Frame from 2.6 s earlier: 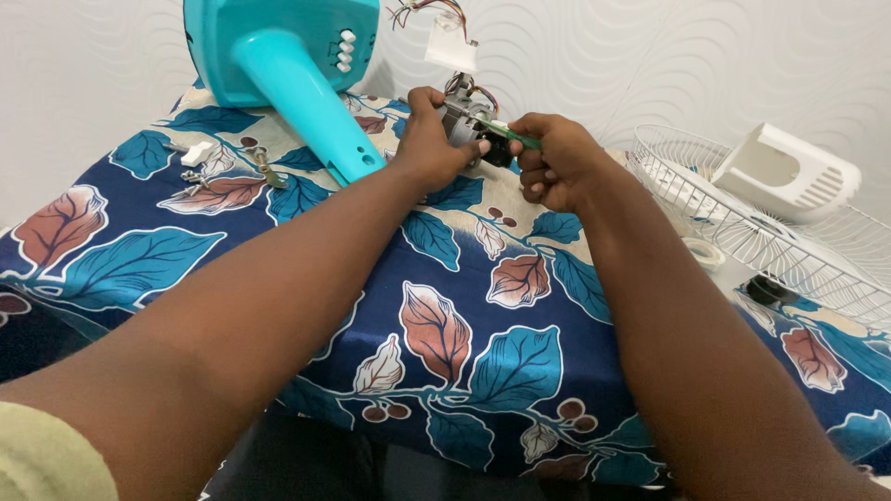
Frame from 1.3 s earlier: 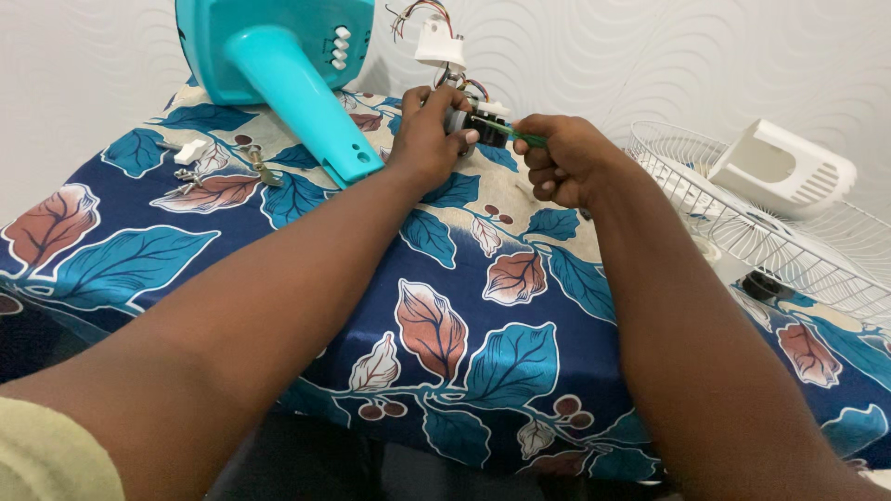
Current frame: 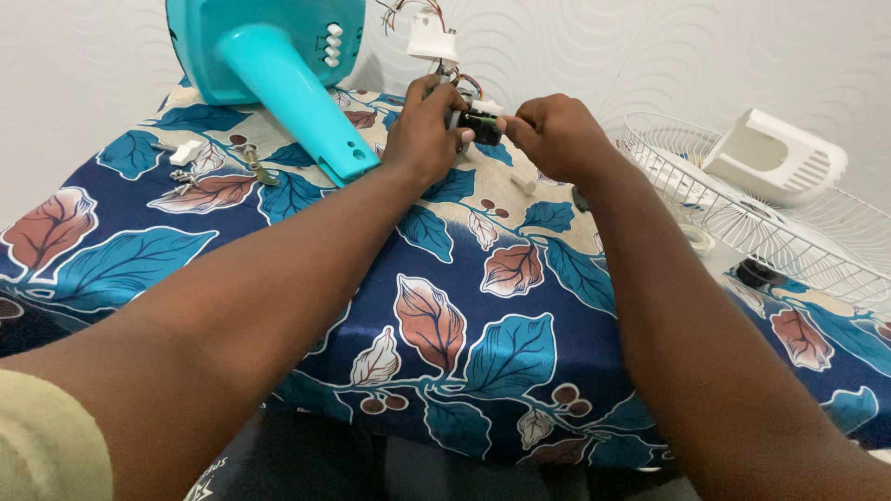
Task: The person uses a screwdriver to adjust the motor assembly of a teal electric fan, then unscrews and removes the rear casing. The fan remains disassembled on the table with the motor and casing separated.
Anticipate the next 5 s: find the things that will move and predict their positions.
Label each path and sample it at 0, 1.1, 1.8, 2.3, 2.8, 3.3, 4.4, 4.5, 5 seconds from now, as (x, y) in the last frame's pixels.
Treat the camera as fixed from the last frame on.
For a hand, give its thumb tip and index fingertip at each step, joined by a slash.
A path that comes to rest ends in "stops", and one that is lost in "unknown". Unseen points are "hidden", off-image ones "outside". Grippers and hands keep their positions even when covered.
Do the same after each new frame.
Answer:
green screwdriver: (498, 124) (501, 121) (507, 135) (488, 123) (507, 127) (487, 137) (497, 144) stops
left hand: (468, 136)/(460, 108) (465, 134)/(457, 105) (465, 137)/(457, 109) (464, 134)/(456, 107) (464, 137)/(455, 105) (440, 141)/(461, 103) (455, 147)/(462, 105) stops
right hand: (503, 124)/(517, 140) (513, 116)/(502, 124) (513, 118)/(505, 145) (495, 126)/(501, 138) (495, 139)/(503, 137) (500, 144)/(497, 161) (500, 134)/(492, 149) stops

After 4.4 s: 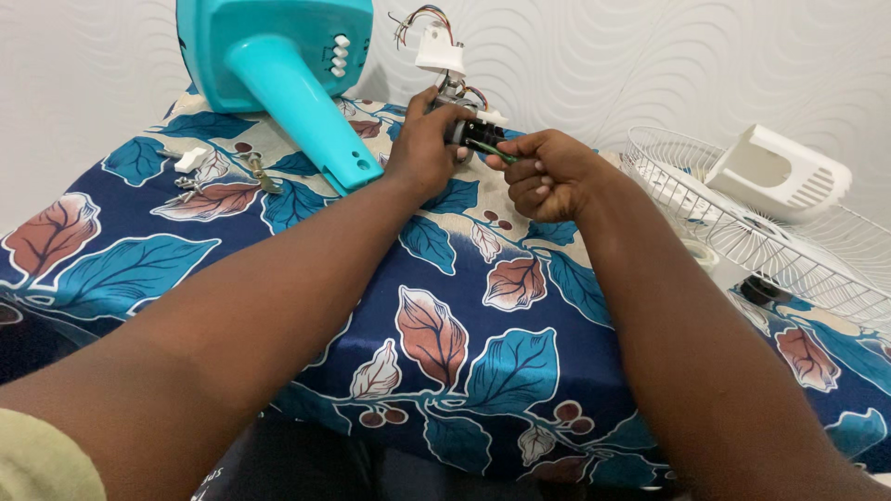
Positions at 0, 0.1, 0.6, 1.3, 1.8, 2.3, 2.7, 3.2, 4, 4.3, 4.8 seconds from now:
green screwdriver: (501, 154) (501, 156) (504, 158) (501, 154) (496, 142) (532, 111) (522, 112) (545, 108) (545, 107) (535, 104) (555, 99)
fan motor assembly with wires: (461, 127) (461, 127) (461, 127) (463, 126) (460, 120) (459, 124) (463, 128) (481, 128) (492, 135) (496, 132) (509, 131)
left hand: (460, 157)/(468, 115) (460, 157)/(469, 118) (460, 156)/(469, 116) (462, 154)/(471, 113) (460, 147)/(467, 112) (461, 159)/(444, 80) (455, 162)/(430, 106) (468, 163)/(452, 104) (466, 166)/(467, 113) (471, 165)/(472, 119) (474, 165)/(485, 114)
right hand: (505, 145)/(496, 160) (504, 147)/(495, 162) (507, 147)/(498, 164) (502, 144)/(497, 167) (493, 150)/(502, 145) (495, 131)/(531, 148) (474, 157)/(518, 140) (501, 160)/(535, 137) (484, 168)/(536, 125) (476, 169)/(534, 130) (493, 156)/(545, 129)

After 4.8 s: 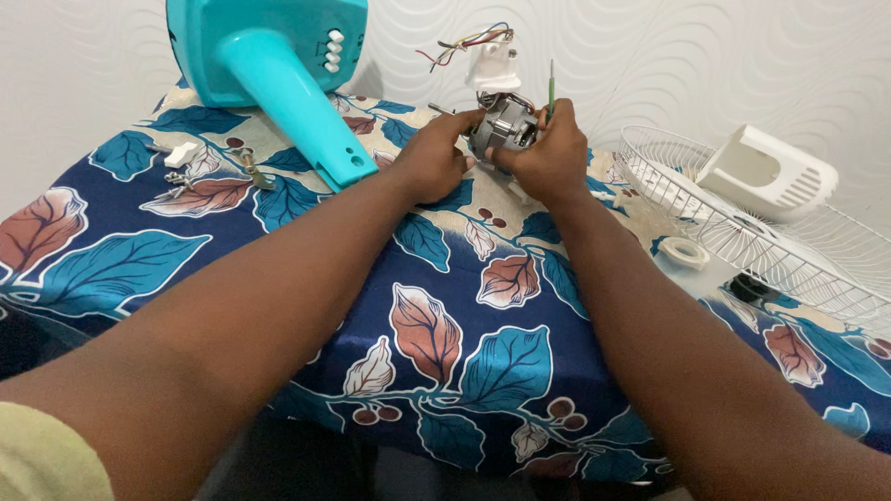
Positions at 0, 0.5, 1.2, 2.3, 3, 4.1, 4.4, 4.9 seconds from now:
green screwdriver: (551, 95) (590, 104) (582, 103) (516, 104) (518, 101) (507, 112) (499, 116) (492, 116)
fan motor assembly with wires: (505, 127) (539, 135) (535, 137) (555, 139) stops
teal fan base with black underside: (269, 54) (269, 54) (269, 54) (277, 28) outside (392, 75) (399, 83) (388, 92)
left hand: (470, 161)/(481, 110) (477, 167)/(491, 121) (470, 108)/(492, 80) (300, 32)/(248, 38) (322, 22)/outside (355, 90)/(339, 41) (341, 79)/(345, 50) (297, 62)/(315, 68)
right hand: (489, 152)/(541, 125) (523, 155)/(581, 132) (535, 138)/(574, 129) (494, 127)/(515, 132) (492, 123)/(514, 135) (472, 135)/(500, 141) (467, 139)/(493, 142) (497, 123)/(484, 142)

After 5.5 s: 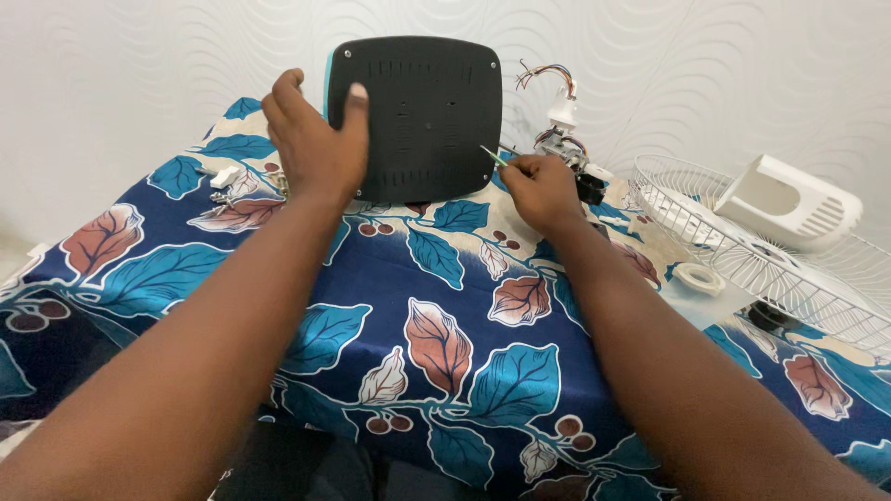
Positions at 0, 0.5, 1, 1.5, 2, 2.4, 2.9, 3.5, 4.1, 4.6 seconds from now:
green screwdriver: (498, 161) (498, 185) (500, 188) (502, 172) (510, 171) (508, 174) (503, 183) (508, 186) stops
left hand: (353, 90)/(299, 71) (452, 206)/(469, 188) (450, 224)/(460, 209) (445, 227)/(457, 217) (456, 231)/(461, 222) (540, 287)/(496, 272) (655, 380)/(564, 341) (473, 213)/(466, 198) (423, 126)/(422, 122) (371, 86)/(309, 79)
right hand: (505, 170)/(505, 170) (507, 192)/(510, 193) (506, 203)/(509, 192) (508, 179)/(512, 178) (515, 178)/(524, 175) (513, 177)/(519, 181) (490, 194)/(500, 197) (519, 194)/(523, 192) (521, 188)/(523, 192) (517, 186)/(520, 187)

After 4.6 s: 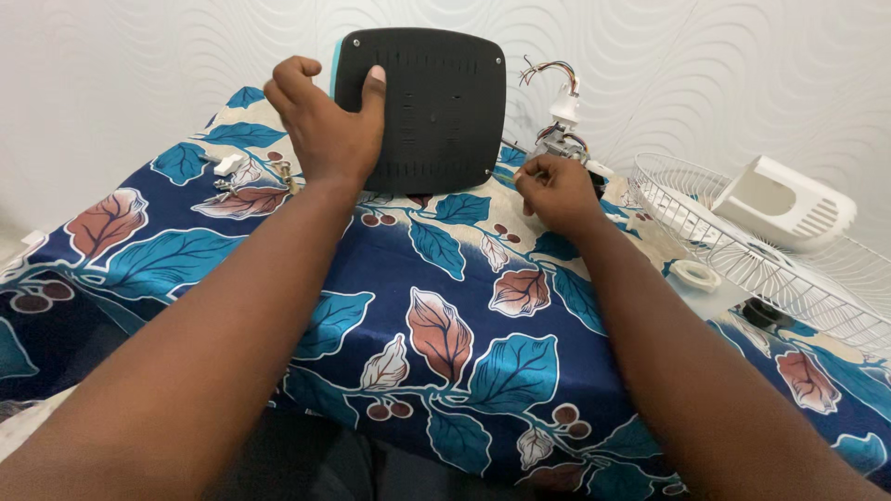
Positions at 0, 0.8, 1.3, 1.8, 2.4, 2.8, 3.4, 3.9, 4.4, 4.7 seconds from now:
left hand: (374, 76)/(311, 66) (369, 71)/(353, 123) (372, 69)/(352, 119) (372, 72)/(353, 120) (372, 75)/(353, 125) stops
right hand: (519, 181)/(521, 182) (515, 176)/(523, 179) (512, 183)/(520, 178) (527, 170)/(528, 165) (521, 177)/(526, 156) (525, 170)/(531, 156) (526, 172)/(530, 158) (528, 171)/(528, 163) (519, 172)/(525, 158) (517, 184)/(519, 156)

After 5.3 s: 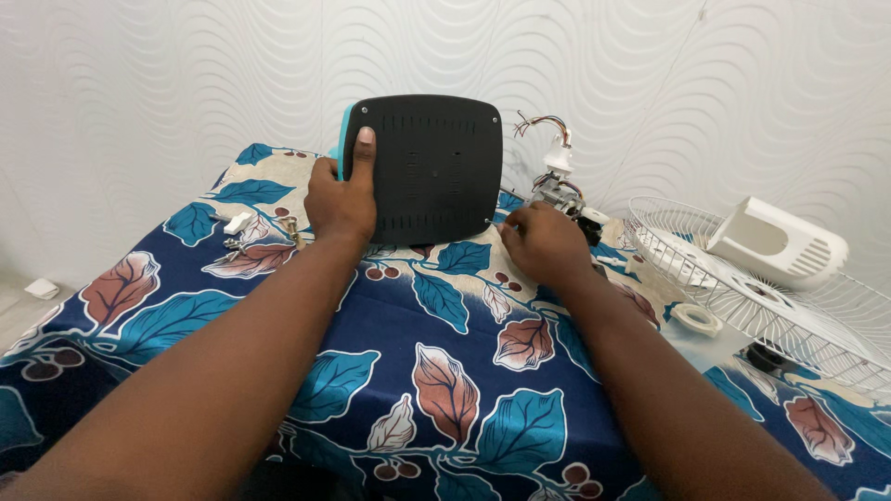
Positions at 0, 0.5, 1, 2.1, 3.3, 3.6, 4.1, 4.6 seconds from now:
green screwdriver: (500, 225) (502, 227) (498, 214) (497, 205) stops
right hand: (502, 228)/(511, 226) (506, 234)/(511, 224) (490, 223)/(500, 221) (482, 218)/(500, 221) (486, 218)/(499, 224) (480, 220)/(500, 223) (488, 222)/(500, 229) (479, 219)/(498, 225)

